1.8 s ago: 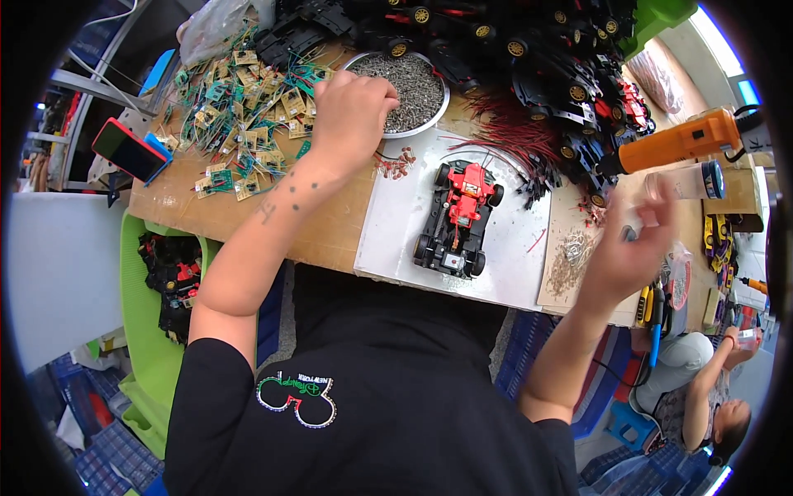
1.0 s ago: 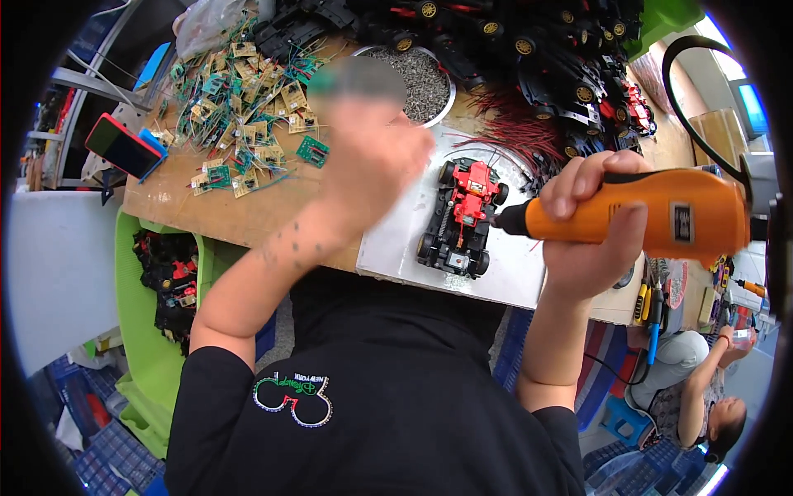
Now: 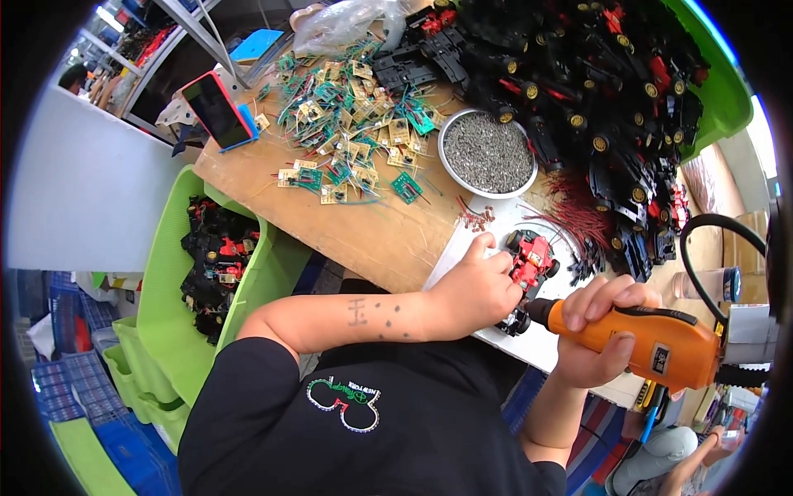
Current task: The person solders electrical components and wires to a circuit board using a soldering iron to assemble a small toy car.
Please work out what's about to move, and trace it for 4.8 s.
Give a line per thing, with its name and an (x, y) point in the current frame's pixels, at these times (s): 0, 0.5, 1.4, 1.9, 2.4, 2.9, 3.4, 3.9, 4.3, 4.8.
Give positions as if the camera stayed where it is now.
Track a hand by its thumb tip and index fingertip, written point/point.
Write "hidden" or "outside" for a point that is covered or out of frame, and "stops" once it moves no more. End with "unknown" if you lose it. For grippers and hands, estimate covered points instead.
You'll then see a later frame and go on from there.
orange electric screwdriver: (634, 335) (641, 335) (625, 319) (629, 345) (617, 332) (701, 249) stops
blue-handled soldering iron: (653, 408) (653, 408) (653, 408) (653, 408) (653, 408) (653, 408) (658, 403) (599, 388) (598, 384) (554, 367)
left hand: (507, 301)/(499, 299) (496, 302)/(501, 293) (498, 320)/(499, 313) (504, 320)/(502, 304) (499, 327)/(503, 298) (520, 296)/(522, 269) (548, 273)/(548, 271) (516, 300)/(514, 296) (511, 299)/(507, 296) (497, 306)/(494, 300)
right hand: (629, 347)/(625, 290) (645, 333)/(637, 288) (610, 315)/(607, 278) (629, 355)/(619, 301) (599, 330)/(595, 292) (648, 346)/(655, 313) (661, 388)/(669, 378) (586, 378)/(599, 378) (585, 374)/(597, 375) (530, 363)/(549, 357)

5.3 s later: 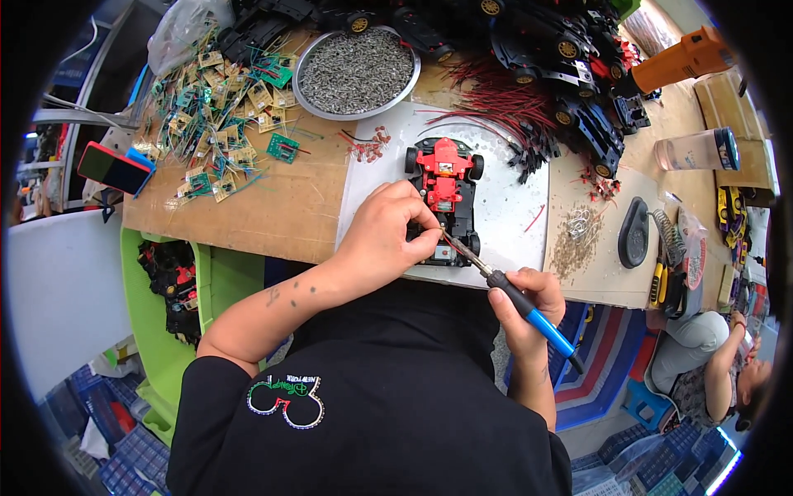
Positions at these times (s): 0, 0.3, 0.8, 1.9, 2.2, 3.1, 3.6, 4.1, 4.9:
blue-handled soldering iron: (512, 294) (525, 287) (515, 273) (437, 261) (482, 252) (533, 241) (537, 247) (531, 249) (517, 245)
green and tan circuit board with wires: (283, 148) (283, 148) (283, 148) (386, 196) (427, 244) (493, 236) (488, 240) (486, 242) (473, 234)
left hand: (433, 236)/(427, 230) (432, 235)/(426, 230) (431, 234)/(424, 228) (360, 198)/(359, 185) (413, 228)/(424, 226) (425, 224)/(425, 212) (415, 238)/(422, 220) (422, 238)/(433, 225) (448, 237)/(445, 229)
right hand: (490, 291)/(509, 278) (499, 293)/(526, 273) (478, 275)/(495, 254) (433, 252)/(422, 230) (442, 250)/(453, 226) (506, 241)/(525, 218) (503, 246)/(518, 224) (499, 247)/(515, 226) (484, 240)/(496, 223)

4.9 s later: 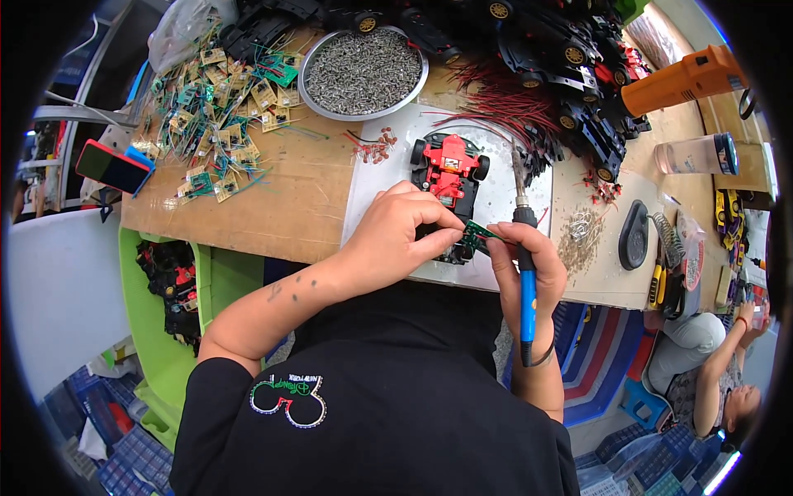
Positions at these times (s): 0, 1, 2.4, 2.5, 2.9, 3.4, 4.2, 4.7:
blue-handled soldering iron: (525, 248) (518, 309) (517, 228) (518, 228) (526, 274) (511, 291) (527, 219) (528, 225)
green and tan circuit board with wires: (478, 236) (481, 222) (471, 218) (472, 218) (475, 204) (475, 202) (473, 206) (473, 223)
left hand: (453, 239)/(450, 230) (454, 228)/(452, 223) (448, 216)/(448, 208) (449, 216)/(449, 209) (450, 202)/(448, 202) (450, 199)/(448, 202) (450, 201)/(447, 202) (476, 219)/(472, 208)
right hand: (489, 242)/(502, 226) (498, 302)/(516, 289) (486, 220)/(496, 196) (486, 221)/(495, 196) (487, 270)/(518, 234) (489, 282)/(514, 271) (481, 222)/(521, 170) (476, 238)/(505, 180)

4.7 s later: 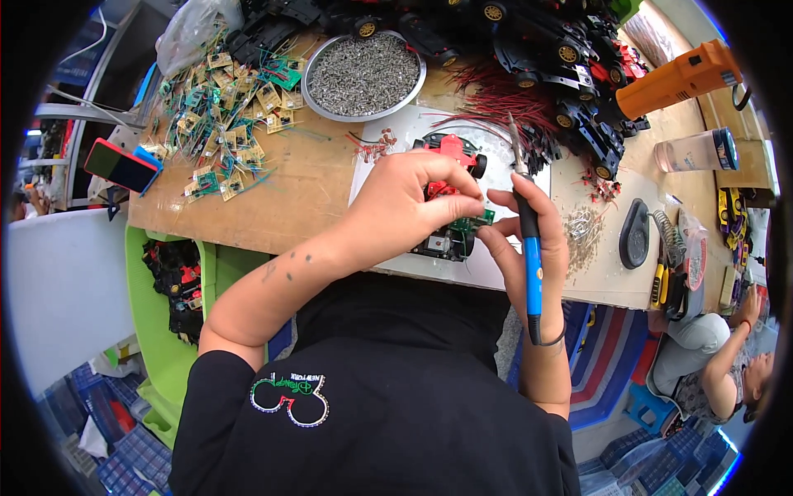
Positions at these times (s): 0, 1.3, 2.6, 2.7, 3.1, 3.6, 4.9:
blue-handled soldering iron: (528, 223) (502, 233) (497, 230) (498, 216) (505, 210) (521, 257) (522, 287)
green and tan circuit board with wires: (473, 221) (414, 220) (433, 264) (443, 269) (440, 251) (443, 250) (447, 248)
left hand: (476, 217)/(473, 206) (426, 187)/(430, 195) (442, 233)/(441, 229) (451, 243)/(447, 234) (441, 223)/(435, 218) stops
right hand: (477, 236)/(505, 178) (478, 221)/(483, 194) (475, 220)/(481, 193) (472, 212)/(479, 181) (476, 207)/(485, 175) (492, 250)/(510, 211) (503, 277)/(516, 263)

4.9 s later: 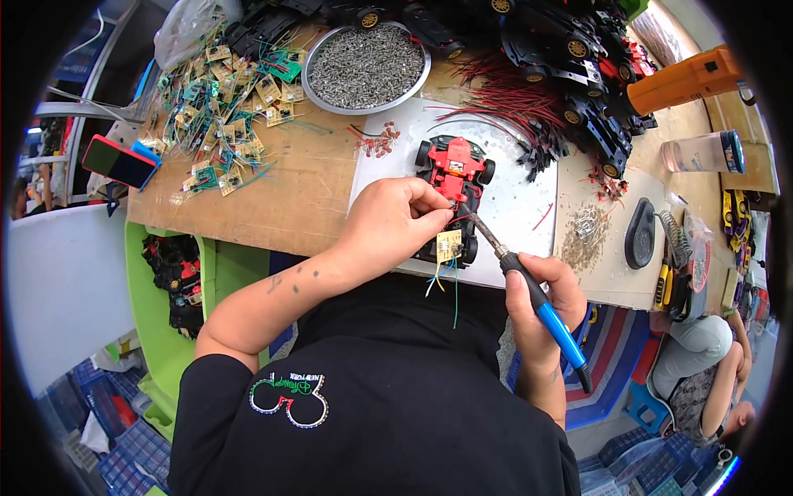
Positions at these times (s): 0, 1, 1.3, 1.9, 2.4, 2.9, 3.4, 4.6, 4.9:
blue-handled soldering iron: (525, 285) (514, 281) (521, 276) (488, 255) (496, 255) (537, 247) (530, 243) (533, 241) (528, 236)
green and tan circuit board with wires: (449, 244) (449, 243) (448, 242) (454, 231) (452, 220) (441, 223) (442, 225) (431, 214) (432, 216)
left hand: (447, 214)/(441, 211) (433, 214)/(424, 213) (433, 211)/(424, 211) (433, 207)/(426, 201) (455, 193)/(456, 179) (450, 174)/(440, 174) (446, 175)/(435, 177) (443, 165)/(435, 168) (440, 170)/(434, 169)
right hand: (506, 275)/(520, 261) (491, 270)/(502, 254) (493, 268)/(507, 250) (455, 254)/(466, 229) (456, 259)/(479, 222) (513, 234)/(529, 216) (507, 230)/(522, 217) (510, 230)/(522, 214) (504, 225)/(517, 209)

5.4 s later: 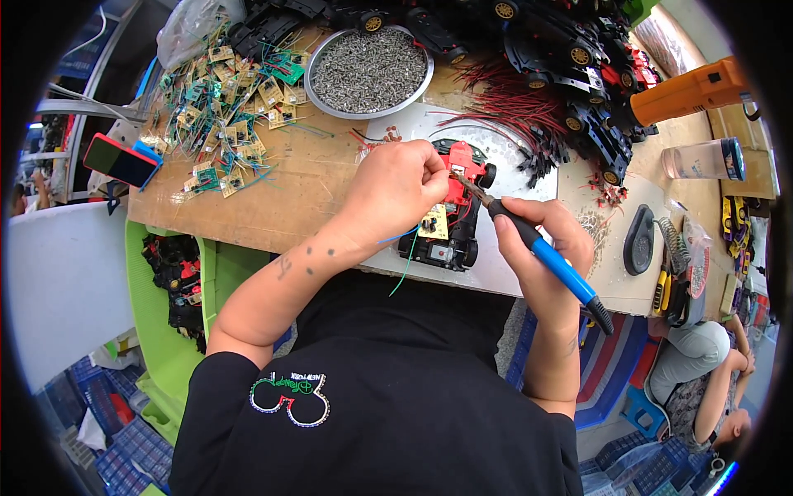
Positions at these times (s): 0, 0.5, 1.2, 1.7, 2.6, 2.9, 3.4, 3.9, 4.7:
blue-handled soldering iron: (525, 232) (553, 250) (557, 297) (539, 324) (523, 334) (527, 330) (532, 323) (523, 319) (539, 315)
left hand: (441, 175)/(435, 177) (441, 176)/(434, 179) (404, 204)/(418, 191) (427, 267)/(437, 260) (430, 264)/(428, 261) (431, 266)/(430, 261) (429, 253)/(433, 245) stops
right hand: (500, 220)/(510, 203) (529, 236)/(542, 221) (540, 285)/(553, 271) (520, 315)/(534, 300) (501, 327)/(514, 313) (506, 322)/(520, 308) (512, 318)/(525, 303) (504, 312)/(516, 299) (517, 308)/(531, 291)

